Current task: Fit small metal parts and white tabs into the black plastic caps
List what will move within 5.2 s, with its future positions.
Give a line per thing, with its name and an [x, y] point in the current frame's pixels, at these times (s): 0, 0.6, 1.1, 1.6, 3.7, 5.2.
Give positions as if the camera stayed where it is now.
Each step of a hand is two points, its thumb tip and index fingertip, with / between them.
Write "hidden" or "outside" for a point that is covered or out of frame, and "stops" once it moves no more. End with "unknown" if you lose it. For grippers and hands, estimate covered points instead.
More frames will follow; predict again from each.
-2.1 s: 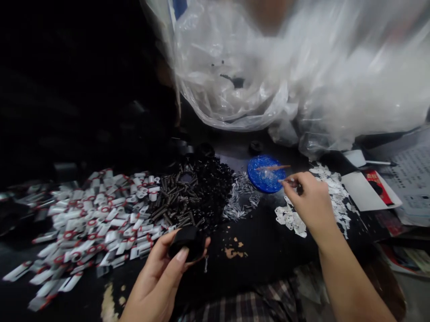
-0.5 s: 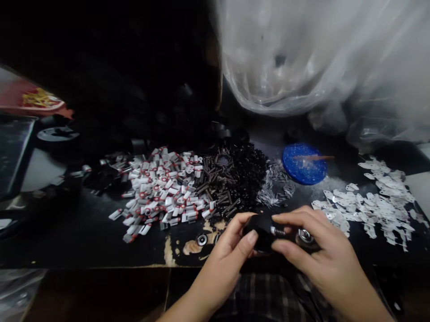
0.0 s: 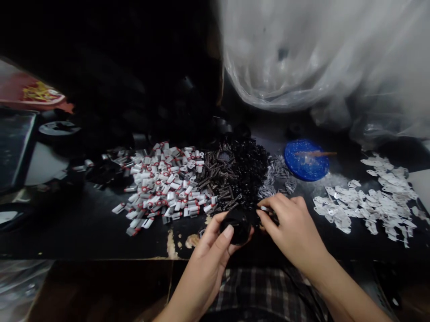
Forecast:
round black plastic cap: [236, 227] [235, 221] [247, 232] [245, 236] [227, 220] [258, 218]
small black and metal hand tool: [271, 215] [283, 232] [284, 242] [280, 241] [272, 231] [332, 206]
left hand: [231, 223]/[236, 213] [231, 220]/[235, 209] [242, 227]/[249, 222] [243, 225]/[249, 217] [246, 234]/[247, 213] [253, 227]/[251, 210]
right hand: [263, 209]/[260, 211] [259, 224]/[255, 223] [262, 231]/[260, 231] [261, 232]/[258, 235] [267, 240]/[267, 235] [320, 198]/[314, 200]

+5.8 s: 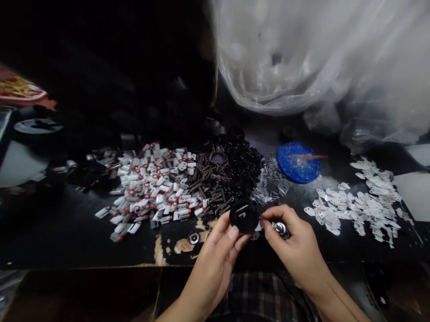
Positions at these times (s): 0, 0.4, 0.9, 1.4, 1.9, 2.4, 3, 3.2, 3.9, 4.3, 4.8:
round black plastic cap: [244, 216] [240, 213] [249, 221] [248, 228] hidden hidden hidden hidden hidden hidden hidden
round black plastic cap: hidden hidden hidden hidden hidden [69, 171] [151, 225] [147, 215] [177, 215] [182, 198] [189, 203]
small black and metal hand tool: [281, 229] [275, 246] [271, 247] [271, 258] [253, 252] [249, 261] [199, 209] [205, 202] [223, 179] [228, 208] [246, 204]
flat white tab with holes: [259, 225] [255, 229] [253, 226] [251, 230] hidden hidden hidden hidden hidden hidden hidden
white and red tab: hidden hidden hidden hidden hidden hidden hidden hidden [197, 207] [205, 200] [207, 200]
left hand: [236, 222]/[243, 209] [235, 220]/[239, 210] [246, 233]/[246, 218] [249, 225]/[242, 224] [100, 302]/[96, 277] [88, 187]/[87, 168] [147, 224]/[155, 212] [142, 214]/[148, 200] [173, 216]/[178, 202] [183, 196]/[188, 187] [187, 203]/[190, 191]
right hand: [265, 221]/[262, 220] [265, 234]/[256, 234] [263, 230]/[255, 233] [258, 239]/[252, 243] [233, 250]/[226, 251] [226, 256]/[221, 260] [189, 211]/[182, 208] [191, 193]/[188, 193] [221, 174]/[222, 178] [223, 204]/[213, 204] [228, 200]/[224, 199]

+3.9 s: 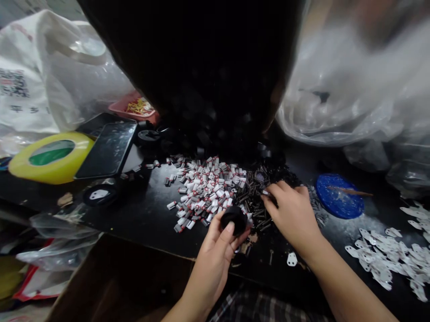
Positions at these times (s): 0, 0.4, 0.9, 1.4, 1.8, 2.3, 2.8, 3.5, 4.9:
round black plastic cap: [233, 221] [242, 208] [246, 212] [258, 229] [267, 233] [266, 232] [292, 235] [290, 239] [263, 238]
small black and metal hand tool: [270, 197] [277, 225] [297, 226] [310, 240] [391, 219] [364, 209] [357, 235] [347, 261] [294, 241]
white and red tab: [249, 217] [259, 213] [261, 213] [280, 228] [369, 208] [353, 205] [323, 227] [309, 244] hidden
left hand: [232, 221]/[234, 209] [243, 206]/[245, 198] [247, 213]/[246, 203] [258, 231]/[252, 216] [266, 232]/[261, 218] [265, 231]/[257, 214] [291, 231]/[294, 227] [286, 242]/[289, 234] [261, 235]/[265, 226]
right hand: [269, 193]/[268, 196] [272, 220]/[263, 218] [279, 218]/[276, 216] [285, 230]/[285, 230] [369, 210]/[371, 213] [358, 205]/[358, 207] [333, 225]/[332, 232] [318, 245]/[318, 249] [287, 236]/[285, 235]

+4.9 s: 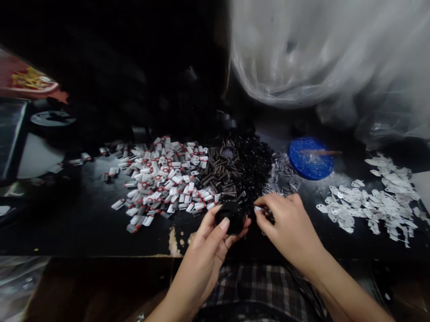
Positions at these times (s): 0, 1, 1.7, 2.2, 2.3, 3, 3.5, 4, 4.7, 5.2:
round black plastic cap: [230, 218] [247, 226] [249, 232] [243, 232] [245, 231] [246, 225] [242, 220] [246, 215] [247, 216] [260, 217]
small black and metal hand tool: [265, 213] [287, 235] [283, 243] [276, 238] [284, 242] [284, 204] [291, 216] [286, 220] [288, 224] [287, 235]
left hand: [227, 216]/[232, 205] [239, 221]/[244, 210] [247, 222]/[253, 215] [239, 220]/[243, 212] [241, 227]/[245, 218] [243, 223]/[244, 211] [240, 220]/[242, 208] [244, 213]/[246, 204] [244, 214]/[247, 204] [260, 229]/[260, 213]
right hand: [258, 209]/[256, 209] [265, 225]/[263, 222] [264, 233]/[261, 234] [266, 245]/[255, 226] [269, 248]/[261, 240] [279, 199]/[279, 201] [279, 212]/[278, 215] [269, 216]/[266, 218] [273, 218]/[273, 222] [273, 223]/[268, 225]

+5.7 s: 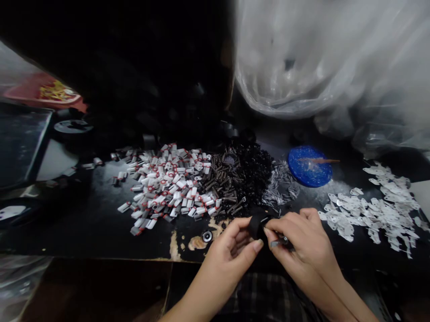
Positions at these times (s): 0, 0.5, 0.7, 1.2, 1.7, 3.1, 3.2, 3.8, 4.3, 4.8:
round black plastic cap: [260, 226] [239, 220] [239, 220] [248, 219] [256, 223] hidden hidden hidden hidden hidden
round black plastic cap: hidden hidden hidden hidden hidden hidden hidden [187, 192] [199, 228] [170, 210]
small black and metal hand tool: [282, 241] [281, 242] [279, 236] [284, 240] [279, 252] [243, 261] [244, 257] [248, 234] [233, 226] [207, 198]
left hand: [263, 237]/[264, 224] [230, 224]/[236, 214] [232, 226]/[240, 216] [240, 224]/[246, 218] [250, 231]/[253, 221] [120, 189]/[125, 174] [144, 150]/[134, 137] [178, 210]/[189, 198] [192, 227]/[199, 214] [167, 208]/[169, 198]
right hand: [268, 229]/[266, 235] [271, 237]/[272, 232] [268, 232]/[269, 236] [268, 236]/[267, 241] [271, 239]/[261, 237] [230, 250]/[220, 252] [230, 247]/[221, 250] [225, 236]/[220, 228] [216, 224]/[213, 218] [206, 198]/[204, 199]

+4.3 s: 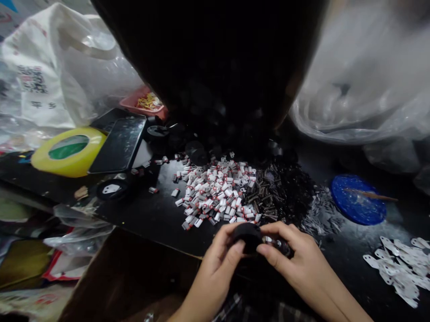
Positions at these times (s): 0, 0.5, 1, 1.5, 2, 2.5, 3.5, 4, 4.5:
round black plastic cap: [246, 238] [222, 214] [239, 224] [236, 216] [245, 208] [253, 214] [268, 237] [268, 230] hidden
small black and metal hand tool: [279, 245] [251, 210] [273, 228] [264, 192] [286, 217] [308, 222] [322, 247] [394, 220] [408, 228]
white and red tab: hidden [244, 208] [259, 220] [254, 215] [265, 208] [274, 216] [296, 236] [377, 212] [376, 211]
small metal spring: hidden hidden hidden hidden [274, 209] [283, 219] [305, 237] hidden hidden
left hand: [240, 236]/[245, 224] [221, 213]/[221, 203] [237, 225]/[238, 213] [234, 214]/[235, 204] [244, 208]/[247, 201] [250, 213]/[256, 207] [271, 233]/[261, 218] [268, 231]/[260, 213] unknown
right hand: [262, 238]/[258, 232] [251, 210]/[248, 210] [260, 225]/[254, 222] [264, 189]/[259, 188] [275, 214]/[274, 213] [291, 214]/[290, 215] [308, 236]/[310, 239] [380, 212]/[383, 215] [382, 214]/[384, 219]

